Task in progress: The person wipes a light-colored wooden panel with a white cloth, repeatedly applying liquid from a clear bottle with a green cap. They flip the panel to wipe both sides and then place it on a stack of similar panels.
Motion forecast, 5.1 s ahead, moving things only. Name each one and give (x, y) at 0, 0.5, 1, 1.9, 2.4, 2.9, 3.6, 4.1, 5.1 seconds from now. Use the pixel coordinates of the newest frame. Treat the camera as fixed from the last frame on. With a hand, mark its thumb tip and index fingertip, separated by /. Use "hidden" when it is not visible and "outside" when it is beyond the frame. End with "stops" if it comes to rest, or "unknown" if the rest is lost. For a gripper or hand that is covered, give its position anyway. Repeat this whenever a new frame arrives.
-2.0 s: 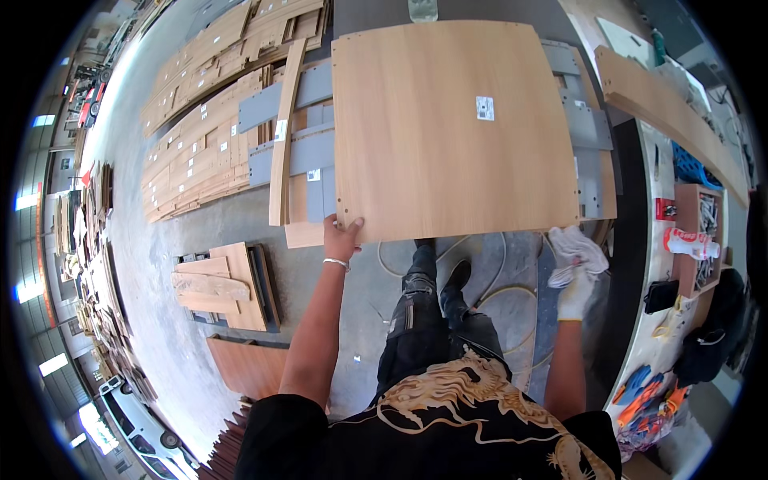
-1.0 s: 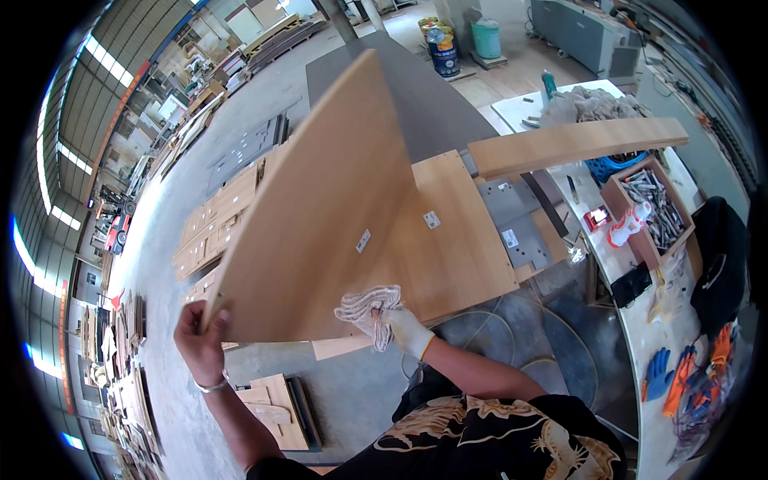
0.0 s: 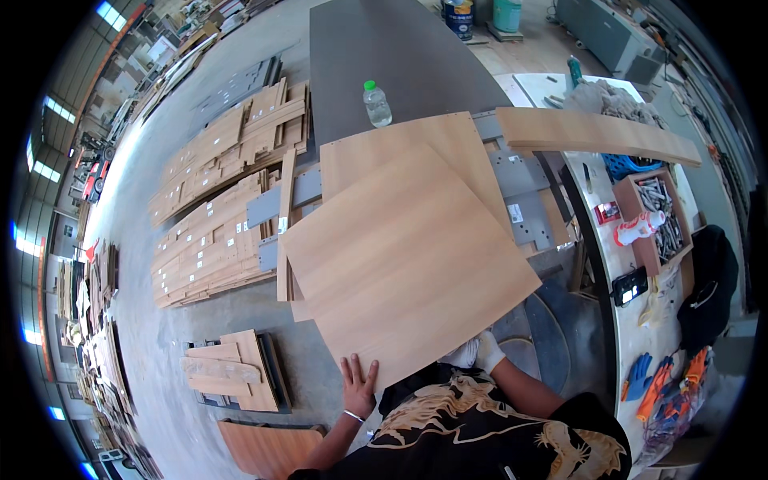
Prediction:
light wooden panel: (406, 264) (407, 244) (406, 251) (410, 251) (410, 251) (410, 251) (410, 251) (410, 251) (408, 236)
white cloth: (462, 354) (497, 332) (443, 261) (431, 193) (465, 221) (459, 185) (455, 154) (474, 177) (478, 135)
clear bottle with green cap: (377, 106) (377, 106) (377, 106) (377, 106) (377, 106) (407, 111) (405, 124) (396, 103) (392, 108)
left hand: (364, 383)/(375, 360) (347, 346)/(360, 325) (331, 301)/(317, 282) (418, 217)/(425, 200) (381, 149)/(374, 128) (401, 120)/(402, 103) (403, 129)/(419, 122) (402, 111)/(394, 101) (399, 258)/(399, 232)
right hand: (469, 325)/(455, 322) (516, 321)/(503, 312) (449, 265)/(448, 249) (445, 208)/(436, 198) (469, 226)/(470, 219) (476, 184)/(471, 179) (473, 153)/(460, 148) (499, 183)/(490, 174) (473, 143)/(476, 125)

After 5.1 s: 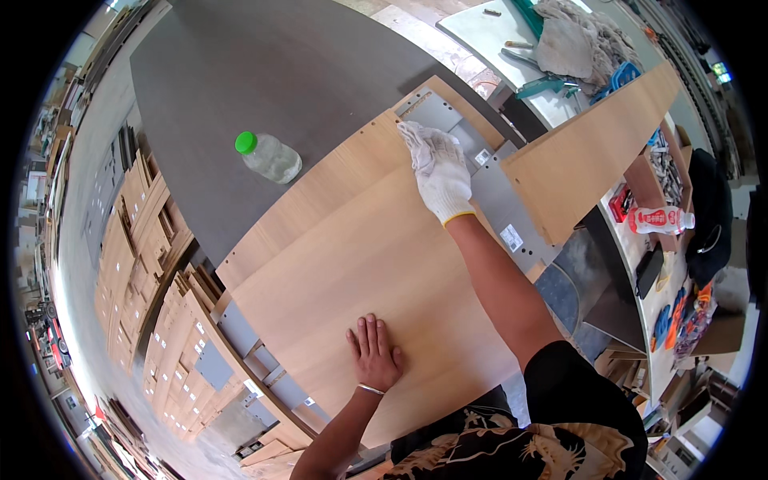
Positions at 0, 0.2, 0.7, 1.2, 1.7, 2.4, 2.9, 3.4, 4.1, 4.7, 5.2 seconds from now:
light wooden panel: (378, 288) (379, 296) (375, 305) (393, 286) (388, 277) (391, 287) (393, 284) (396, 283) (390, 271) (391, 273) (392, 278)
white cloth: (426, 146) (446, 171) (417, 161) (241, 313) (275, 363) (259, 344) (251, 341) (256, 331) (309, 397) (275, 351) (314, 366)
left hand: (397, 349)/(379, 322) (397, 349)/(380, 322) (400, 345)/(382, 320) (412, 338)/(400, 317) (416, 331)/(407, 313) (416, 330)/(401, 311) (419, 329)/(404, 305) (419, 326)/(410, 305) (416, 321)/(401, 297) (421, 318)/(397, 289) (419, 371)/(402, 357)
right hand: (422, 163)/(416, 131) (436, 182)/(431, 160) (370, 185)/(366, 171) (247, 329)/(233, 317) (263, 358)/(259, 354) (246, 346)/(247, 348) (247, 340)/(252, 338) (256, 339)/(247, 331) (300, 391)/(293, 386) (294, 363)/(272, 357) (336, 369)/(313, 362)

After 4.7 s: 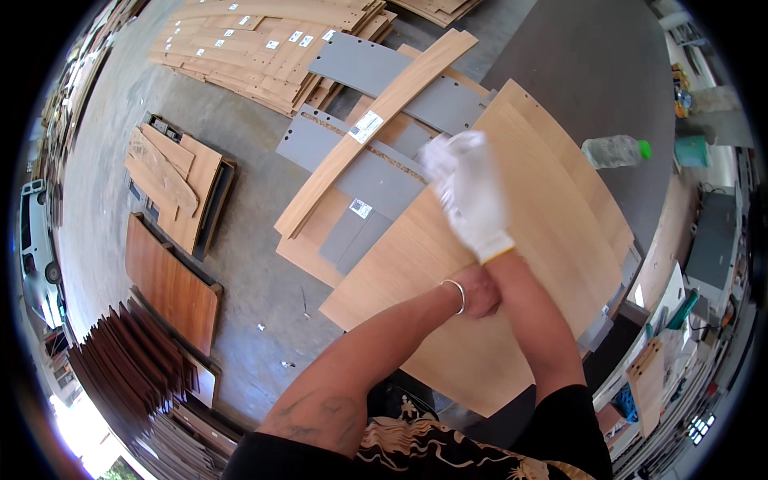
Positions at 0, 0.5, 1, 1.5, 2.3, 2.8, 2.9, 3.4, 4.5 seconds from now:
white cloth: (454, 162) (435, 211) (498, 177) (477, 197) (501, 155) (469, 162) (384, 245) (464, 172) (422, 200)
left hand: (501, 305)/(525, 276) (437, 322)/(443, 298) (459, 314)/(475, 284) (459, 319)/(475, 287) (465, 309)/(480, 278) (465, 305)/(475, 278) (463, 306)/(471, 273) stops
right hand: (440, 187)/(440, 157) (440, 240)/(441, 210) (521, 172)/(515, 148) (476, 203)/(471, 182) (492, 169)/(503, 146) (443, 196)/(447, 171) (404, 247)/(400, 218) (467, 192)/(463, 167) (436, 216)/(429, 193)

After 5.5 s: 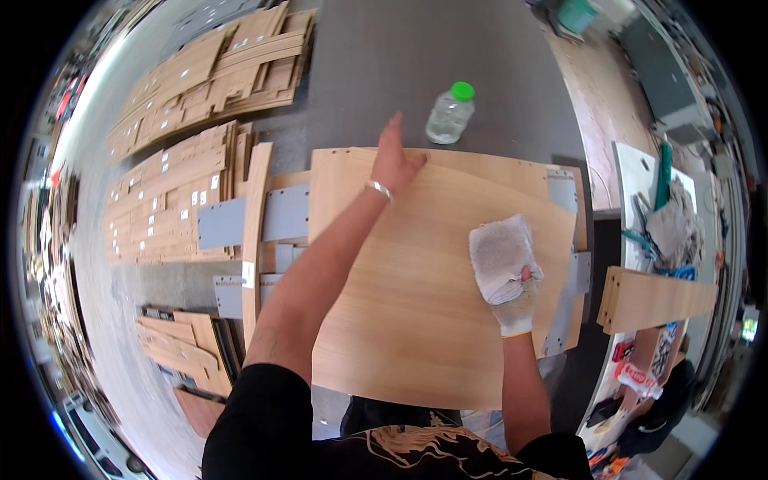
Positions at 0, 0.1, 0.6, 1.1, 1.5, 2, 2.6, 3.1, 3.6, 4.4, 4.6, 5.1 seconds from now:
light wooden panel: (432, 282) (432, 282) (432, 282) (432, 282) (432, 282) (432, 282) (444, 269) (441, 267) (441, 275) (437, 273) stops
white cloth: (503, 256) (506, 258) (512, 221) (457, 195) (460, 190) (436, 219) (319, 342) (314, 347) (343, 224) (324, 327) (326, 222) (339, 172)
clear bottle with green cap: (450, 114) (455, 114) (463, 136) (375, 143) (393, 115) (383, 117) stops
left hand: (425, 160)/(397, 116) (456, 140)/(430, 89) (450, 146)/(468, 124) (368, 149)/(388, 135) (393, 128)/(382, 100) (398, 336)/(400, 327) (457, 364)/(451, 343) (465, 359)/(459, 335) (456, 363)/(449, 340) stops
right hand: (530, 263)/(514, 242) (533, 266)/(517, 244) (535, 230)/(518, 208) (486, 200)/(459, 178) (492, 197)/(472, 177) (441, 237)/(439, 212) (318, 361)/(303, 346) (322, 369)/(307, 358) (333, 270)/(327, 255) (332, 271)/(327, 258) (335, 237)/(329, 225) (323, 199)/(325, 182)

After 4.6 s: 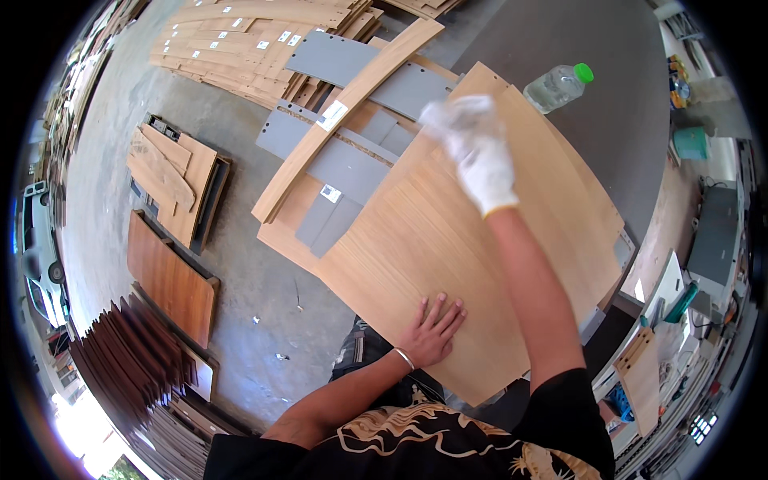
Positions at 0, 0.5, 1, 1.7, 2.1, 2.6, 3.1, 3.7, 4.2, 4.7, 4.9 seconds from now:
light wooden panel: (480, 242) (484, 241) (476, 241) (486, 239) (483, 240) (478, 246) (486, 242) (488, 240) (486, 248) (477, 262) (466, 261)
white cloth: (460, 122) (508, 94) (476, 118) (363, 222) (453, 136) (351, 222) (362, 320) (338, 285) (442, 374) (365, 317) (464, 382)
left hand: (452, 339)/(465, 311) (455, 339)/(468, 310) (454, 338)/(468, 311) (452, 342)/(465, 316) (452, 341)/(465, 313) (455, 341)/(463, 319) (465, 323)/(473, 303) (463, 328)/(477, 303) (379, 365)/(391, 363) (438, 248)/(463, 225) (434, 246)/(459, 223)
right hand: (458, 141)/(460, 127) (480, 102)/(482, 92) (489, 121)/(485, 102) (364, 240)/(360, 210) (426, 178)/(425, 151) (342, 260)/(332, 225) (372, 340)/(354, 317) (348, 312)/(332, 289) (435, 382)/(439, 366) (355, 334)/(372, 317) (437, 380)/(453, 367)

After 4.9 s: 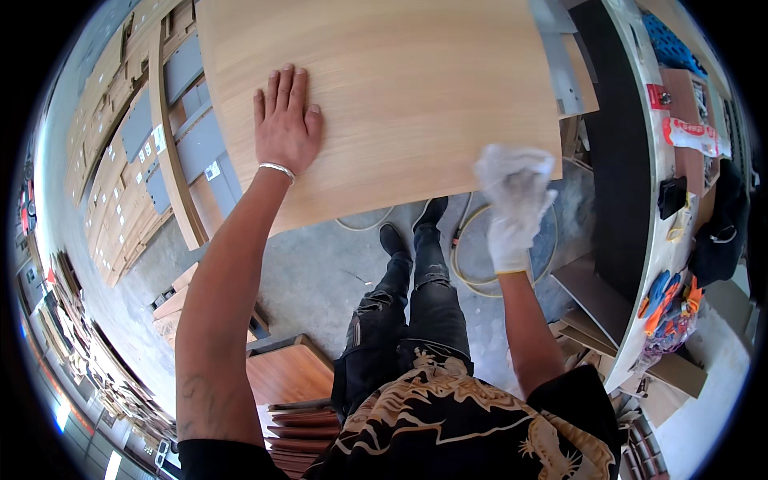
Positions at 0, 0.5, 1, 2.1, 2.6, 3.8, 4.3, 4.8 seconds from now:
light wooden panel: (384, 90) (396, 86) (403, 72) (383, 55) (381, 54) (402, 62) (391, 57) (390, 52)
white cloth: (514, 178) (482, 182) (549, 160) (540, 122) (548, 141) (523, 175) (545, 151) (534, 67)
left hand: (310, 105)/(299, 68) (304, 104)/(299, 67) (298, 105)/(292, 68) (303, 121)/(288, 85) (299, 119)/(283, 82) (302, 114)/(285, 77) (300, 117)/(285, 80) (308, 120)/(292, 82)
right hand: (484, 204)/(486, 176) (463, 192)/(467, 168) (511, 173)/(540, 160) (527, 141)/(541, 123) (523, 150)/(531, 121) (535, 201)/(531, 173) (524, 166)/(543, 147) (526, 92)/(533, 67)

